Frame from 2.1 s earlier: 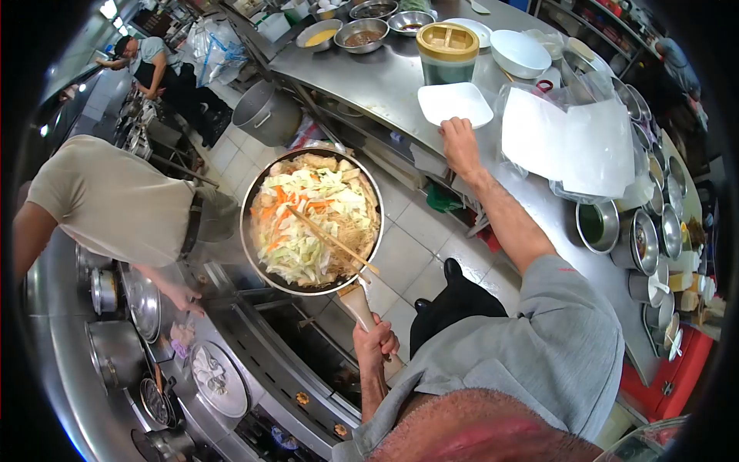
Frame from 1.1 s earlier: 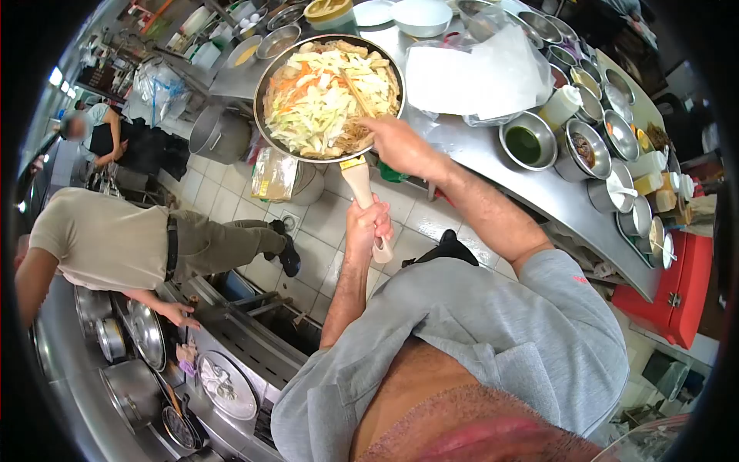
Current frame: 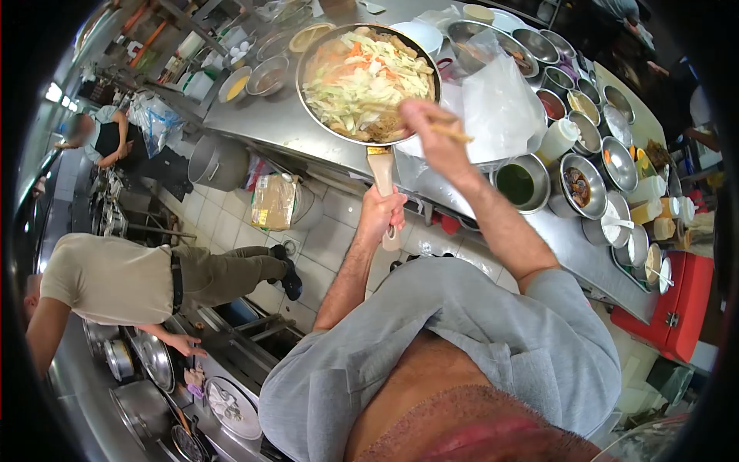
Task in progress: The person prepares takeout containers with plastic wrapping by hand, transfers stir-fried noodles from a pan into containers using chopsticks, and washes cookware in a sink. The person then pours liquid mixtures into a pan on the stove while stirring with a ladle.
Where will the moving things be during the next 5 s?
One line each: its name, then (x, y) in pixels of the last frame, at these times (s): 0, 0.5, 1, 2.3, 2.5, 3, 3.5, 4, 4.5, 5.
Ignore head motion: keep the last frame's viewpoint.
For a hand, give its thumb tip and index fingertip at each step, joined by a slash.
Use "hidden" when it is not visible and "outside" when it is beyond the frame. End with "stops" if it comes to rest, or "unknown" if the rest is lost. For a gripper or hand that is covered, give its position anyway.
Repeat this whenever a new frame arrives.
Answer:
frying pan with beige handle: (368, 84) (384, 87) (384, 86) (393, 85) (390, 86) stops
pair of wooden chopsticks: (418, 120) (435, 130) (460, 121) (418, 34) (412, 41) (427, 37) (422, 46) (437, 49) (439, 84) (447, 136)
right hand: (408, 106)/(398, 107) (430, 121)/(429, 119) (456, 112)/(454, 108) (399, 24)/(399, 23) (397, 35)/(399, 36) (412, 39)/(417, 45) (410, 47)/(416, 52) (425, 52)/(430, 57) (421, 78)/(418, 83) (433, 112)/(432, 109)

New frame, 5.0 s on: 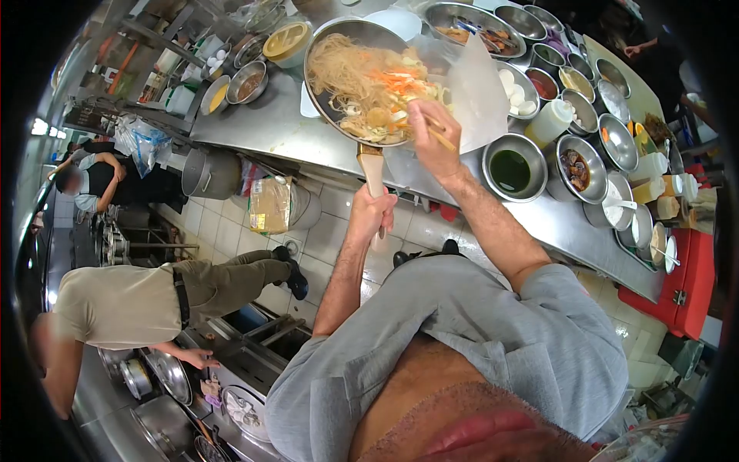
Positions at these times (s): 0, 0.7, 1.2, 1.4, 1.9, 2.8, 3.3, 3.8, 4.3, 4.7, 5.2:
frying pan with beige handle: (361, 82) (364, 80) (365, 80) (362, 82) (359, 82) (360, 79) (359, 79) (352, 84) (352, 81) (343, 81) (340, 80)
pair of wooden chopsticks: (432, 128) (465, 120) (412, 28) (422, 26) (407, 25) (422, 82) (437, 96) (420, 77) (415, 88) (441, 112) (422, 65)
left hand: (394, 194)/(385, 192) (393, 190)/(385, 187) (392, 194)/(382, 192) (388, 196)/(378, 193) (384, 196)/(376, 193) (383, 193)/(375, 192) (382, 195)/(374, 191) (378, 200)/(370, 195) (378, 198)/(369, 193) (369, 197)/(360, 193) (367, 193)/(358, 189)
right hand: (412, 107)/(411, 104) (453, 106)/(451, 106) (395, 23)/(400, 29) (401, 32)/(413, 40) (394, 19)/(405, 23) (417, 75)/(419, 81) (423, 80)/(424, 82) (413, 65)/(415, 70) (410, 78)/(412, 84) (435, 102)/(435, 101) (411, 57)/(416, 63)

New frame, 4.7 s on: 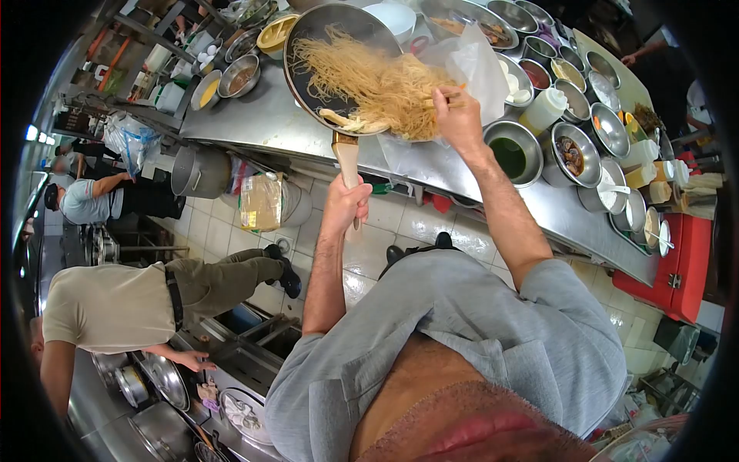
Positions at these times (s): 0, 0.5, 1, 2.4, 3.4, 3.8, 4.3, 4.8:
frying pan with beige handle: (343, 68) (341, 66) (333, 65) (334, 61) (328, 58) (318, 55) (316, 58) (272, 34)
pair of wooden chopsticks: (441, 98) (421, 54) (391, 67) (404, 62) (443, 92) (429, 95) (428, 77) (417, 63)
left hand: (370, 184)/(360, 180) (368, 179)/(359, 176) (371, 172)/(362, 169) (368, 169)/(360, 168) (362, 155)/(355, 153) (357, 146)/(352, 146) (362, 154)/(355, 154) (322, 114)/(318, 114)
right hand: (436, 88)/(436, 88) (411, 45)/(415, 52) (381, 50)/(379, 64) (393, 56)/(396, 57) (436, 88)/(437, 89) (429, 88)/(430, 86) (431, 69)/(428, 68) (423, 53)/(416, 52)

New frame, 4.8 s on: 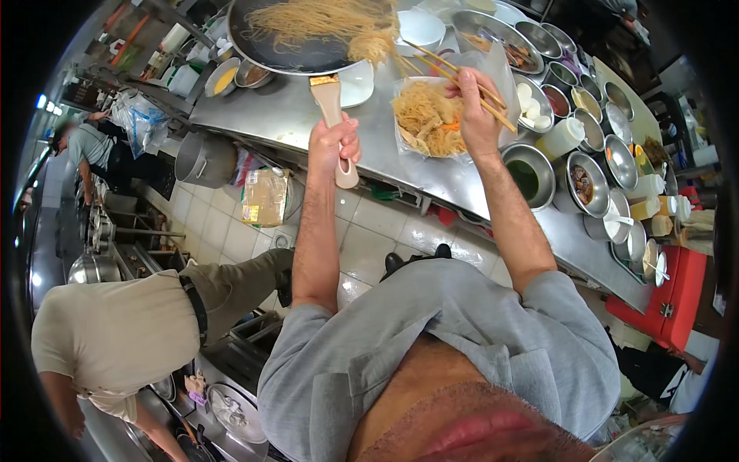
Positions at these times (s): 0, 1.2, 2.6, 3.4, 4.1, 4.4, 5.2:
frying pan with beige handle: (312, 28) (312, 56) (308, 54) (326, 46) (278, 25) outside outside
pair of wooden chopsticks: (458, 82) (350, 64) (347, 70) (363, 73) (397, 115) (621, 294) outside
left hand: (354, 119)/(348, 118) (324, 153)/(319, 152) (331, 154)/(325, 151) (321, 142)/(312, 139) (334, 145)/(325, 144) (505, 216)/(515, 213) outside
right hand: (466, 73)/(458, 70) (344, 52)/(342, 60) (340, 69)/(337, 76) (355, 62)/(352, 68) (394, 113)/(395, 104) (623, 294)/(627, 287) outside

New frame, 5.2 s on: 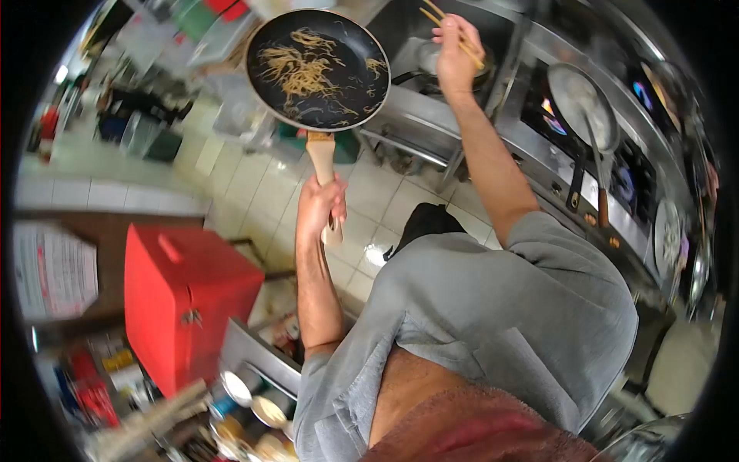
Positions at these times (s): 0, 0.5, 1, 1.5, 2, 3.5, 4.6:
frying pan with beige handle: (318, 70) (451, 48) (447, 56) stops
pair of wooden chopsticks: (453, 32) (470, 10) (477, 1) (448, 25) hidden hidden hidden
left hand: (338, 179)/(333, 180) (426, 64)/(422, 69) (419, 33)/(417, 30) (439, 18)/(444, 22) outside (554, 389)/(556, 387) outside
right hand: (448, 17)/(445, 15) outside outside (435, 31)/(435, 34) outside outside outside

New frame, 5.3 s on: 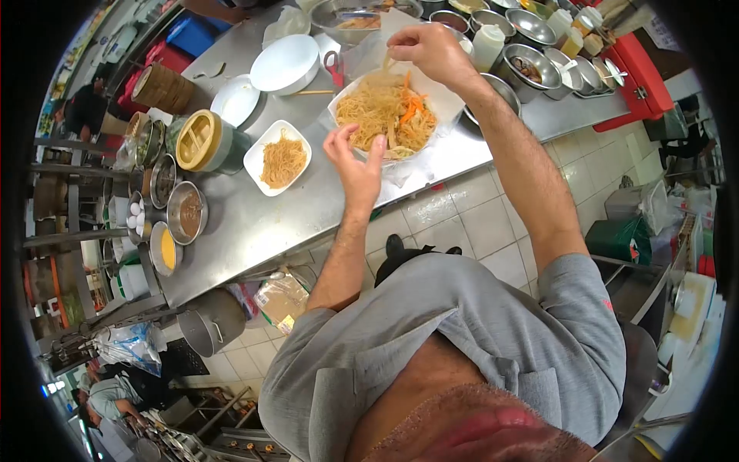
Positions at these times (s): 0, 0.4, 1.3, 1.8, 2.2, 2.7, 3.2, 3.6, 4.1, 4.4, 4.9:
small white square dish: (277, 158) (277, 158) (277, 158) (277, 158) (277, 158) (279, 173) (502, 215) (583, 194) (630, 151) (653, 164) (666, 169)
pinch of noodles: (387, 66) (557, 93) (679, 272) (652, 271) hidden hidden hidden hidden hidden hidden hidden
left hand: (383, 137)/(355, 127) (497, 174)/(516, 175) (678, 240)/(674, 268) (523, 194)/(513, 192) (270, 182)/(269, 195) (270, 198)/(271, 197) (481, 226)/(476, 222) (575, 187)/(569, 187) (625, 144)/(623, 144) (651, 154)/(649, 155) (664, 152)/(660, 156)
right hand: (392, 46)/(393, 41) (587, 85)/(573, 66) (659, 283)/(658, 273) (630, 222)/(630, 226) (628, 265)/(620, 253) (542, 251)/(542, 246) (557, 279)/(567, 269) (579, 252)/(586, 242) (628, 216)/(627, 216) (671, 188)/(663, 184) (676, 179)/(669, 179)

